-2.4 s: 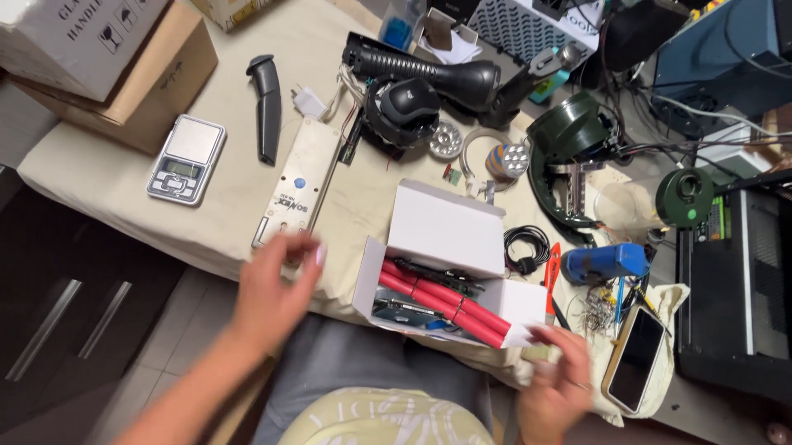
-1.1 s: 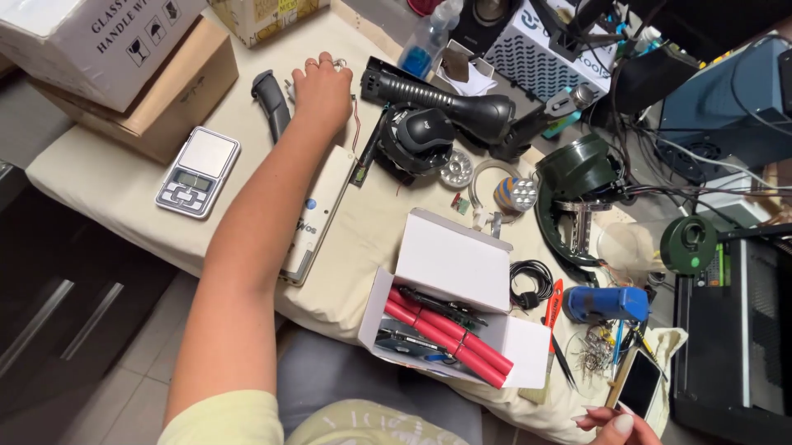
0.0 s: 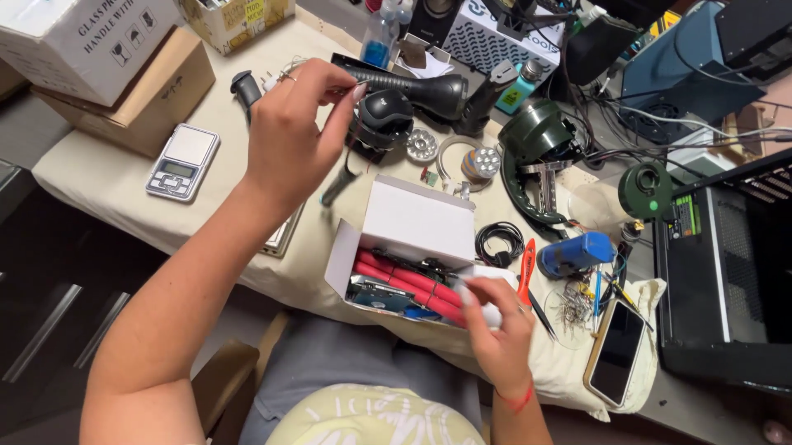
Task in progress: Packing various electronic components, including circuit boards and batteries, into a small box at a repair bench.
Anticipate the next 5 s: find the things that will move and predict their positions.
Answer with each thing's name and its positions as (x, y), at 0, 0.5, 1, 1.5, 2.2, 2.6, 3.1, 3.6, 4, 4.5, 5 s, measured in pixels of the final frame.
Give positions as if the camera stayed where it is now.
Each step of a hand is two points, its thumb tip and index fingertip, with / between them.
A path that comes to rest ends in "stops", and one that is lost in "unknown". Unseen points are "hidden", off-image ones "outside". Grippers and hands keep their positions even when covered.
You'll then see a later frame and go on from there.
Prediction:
long black battery pack with wire: (342, 183) (420, 242) (502, 303) (535, 288) (552, 296) (549, 299) (492, 299) (486, 282) (443, 266) (419, 279) (424, 284)
left hand: (355, 88)/(347, 91) (568, 190)/(558, 187) (486, 158)/(481, 165) (429, 243)/(432, 243) (433, 287)/(432, 286) (436, 303)/(436, 300) (440, 307)/(441, 300) (461, 309)/(466, 283) (400, 272)/(407, 262) (362, 282)/(371, 281) (368, 285)/(330, 222)
right hand: (467, 293)/(465, 283) (459, 228)/(461, 203) (482, 306)/(501, 264) (546, 292)/(544, 269) (580, 298)/(563, 265) (573, 296)/(550, 268) (495, 302)/(469, 265) (502, 276)/(484, 260) (534, 265)/(527, 242) (544, 298)/(538, 286) (509, 309)/(509, 281)

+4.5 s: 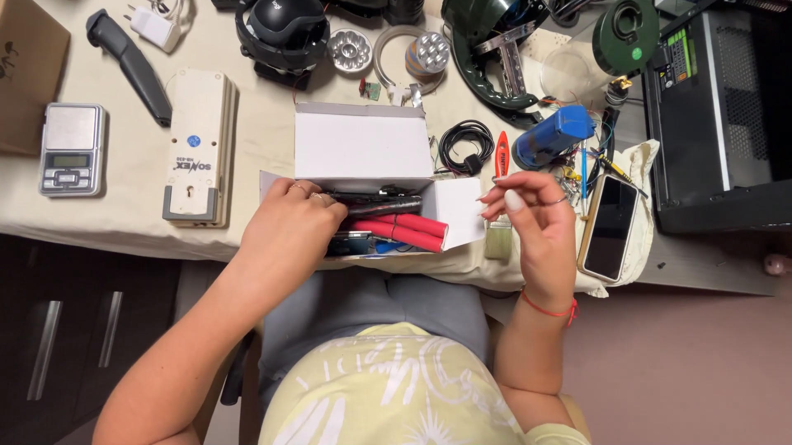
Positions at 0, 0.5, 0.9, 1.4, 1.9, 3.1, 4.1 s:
white cardboard box with flaps: (369, 198) (369, 195) (369, 192) (372, 191) (377, 195) (374, 206) (373, 217)
left hand: (321, 225)/(329, 222) (315, 231)/(249, 172) (364, 253)/(344, 191) (353, 241)/(341, 193) (332, 231)/(331, 198) (352, 277)/(308, 206) (365, 286)/(320, 206)
right hand: (512, 196)/(506, 183) (479, 216)/(478, 184) (458, 232)/(464, 189) (436, 240)/(465, 183) (453, 239)/(474, 197) (484, 235)/(494, 203) (475, 243)/(488, 213)

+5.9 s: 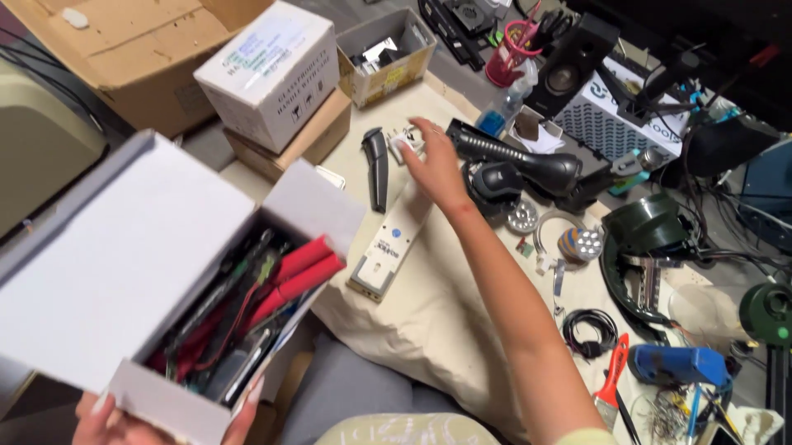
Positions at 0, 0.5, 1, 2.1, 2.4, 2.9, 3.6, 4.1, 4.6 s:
white cardboard box with flaps: (192, 284) hidden hidden outside (381, 22) (368, 32) (373, 102) stops
open yellow cardboard box: (384, 58) (386, 52) (406, 44) (458, 66) (460, 70) (454, 68) (490, 208) (500, 393) (533, 391)
right hand: (400, 145)/(408, 121) (353, 92)/(362, 78) (392, 72)/(402, 62) (456, 107)/(448, 109) (461, 117)/(450, 115) (441, 108)/(446, 100) (511, 285)/(507, 281) (550, 432)/(546, 424) (600, 405)/(597, 409)

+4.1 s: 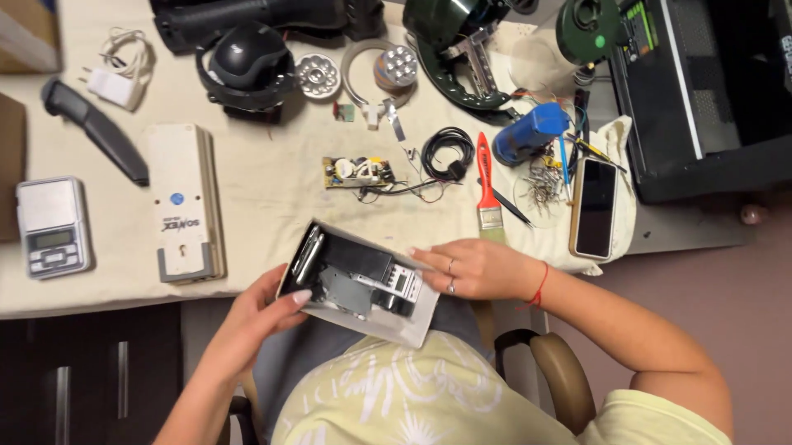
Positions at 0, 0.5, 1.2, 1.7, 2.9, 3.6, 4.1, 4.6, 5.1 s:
open yellow cardboard box: (361, 284) (399, 256) (402, 243) stops
yellow circuit board: (359, 172) (359, 172) (359, 172) (346, 153) (391, 268) (396, 264) (383, 260) stops
black hair trimmer: (97, 130) (97, 130) (97, 130) (97, 130) (97, 130) (97, 130) (97, 130) (97, 130) (122, 152)
left hand: (304, 293)/(310, 272) (356, 286)/(331, 262) (326, 190)/(318, 151) (333, 180)/(337, 145) (361, 285)/(376, 278) (363, 283)/(382, 267) (250, 279)/(248, 264) (110, 162)/(79, 150) (120, 116)/(101, 125)
right hand: (430, 279)/(424, 275) (470, 219)/(467, 225) (512, 236)/(527, 221) (555, 280)/(571, 276) (545, 285)/(557, 283) (492, 294)/(500, 287) (444, 295)/(461, 282) (443, 287)/(463, 270) (440, 281)/(459, 273)

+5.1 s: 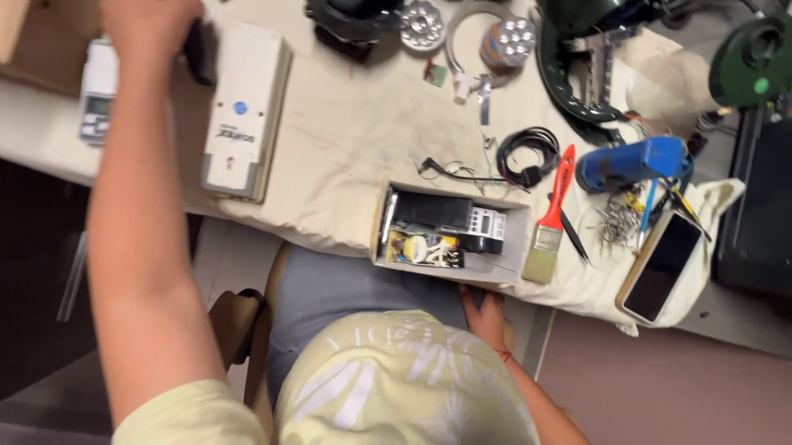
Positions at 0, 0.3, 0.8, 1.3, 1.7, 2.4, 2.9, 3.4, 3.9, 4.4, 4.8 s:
black hair trimmer: (198, 47) (173, 28) (465, 249) (452, 258) (453, 262) (432, 264) stops
thin silver metal strip: (485, 101) (485, 101) (485, 101) (485, 101) (485, 101) (485, 101) (485, 101) (480, 91) (432, 191) hidden hidden
left hand: (208, 9)/(187, 12) outside (450, 267)/(463, 232) (449, 273)/(462, 248) (458, 282)/(462, 256) (408, 277)/(390, 204) (394, 278)/(377, 182) (392, 266)/(377, 183) (396, 272)/(381, 179) (395, 275)/(380, 182) (391, 277)/(376, 184)
right hand: (461, 284)/(481, 283) (460, 287)/(481, 284) (460, 288)/(476, 281) (456, 290)/(474, 281) (454, 290)/(473, 279) (463, 304)/(473, 306) (532, 145)/(529, 134) (479, 106)/(489, 104) (452, 194)/(449, 185) (456, 107)/(449, 94) (426, 51)/(432, 54)

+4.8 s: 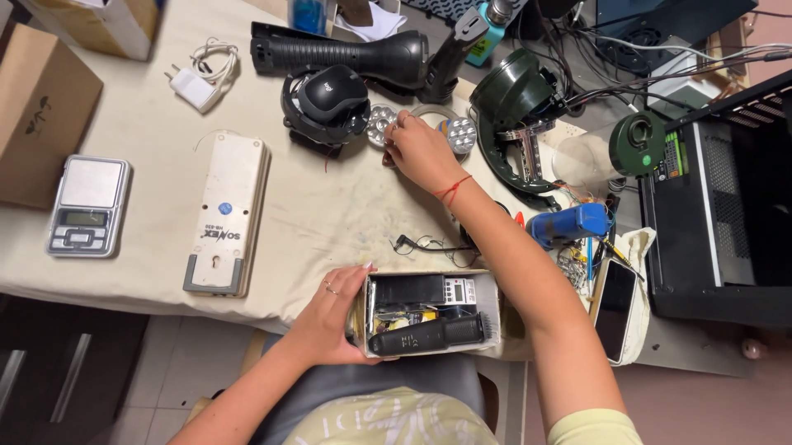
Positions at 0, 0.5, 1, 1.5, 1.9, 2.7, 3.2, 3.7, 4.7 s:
open yellow cardboard box: (431, 313) (429, 312) (426, 313) (414, 317) (422, 314) stops
round silver LED reflector: (381, 125) (413, 168) (404, 304) (397, 304) (416, 304) (402, 298) stops
blue and orange LED torch head: (458, 135) (458, 135) (458, 135) (458, 135) (458, 135) (458, 135) (458, 135) (446, 135) (478, 294)
right hand: (394, 148)/(400, 151) (428, 195)/(430, 189) (431, 319)/(433, 320) (427, 307)/(418, 311) (449, 301)/(436, 296) (427, 285)/(422, 277) (437, 254)/(436, 240) (441, 152)/(453, 110) (474, 305)/(487, 267)

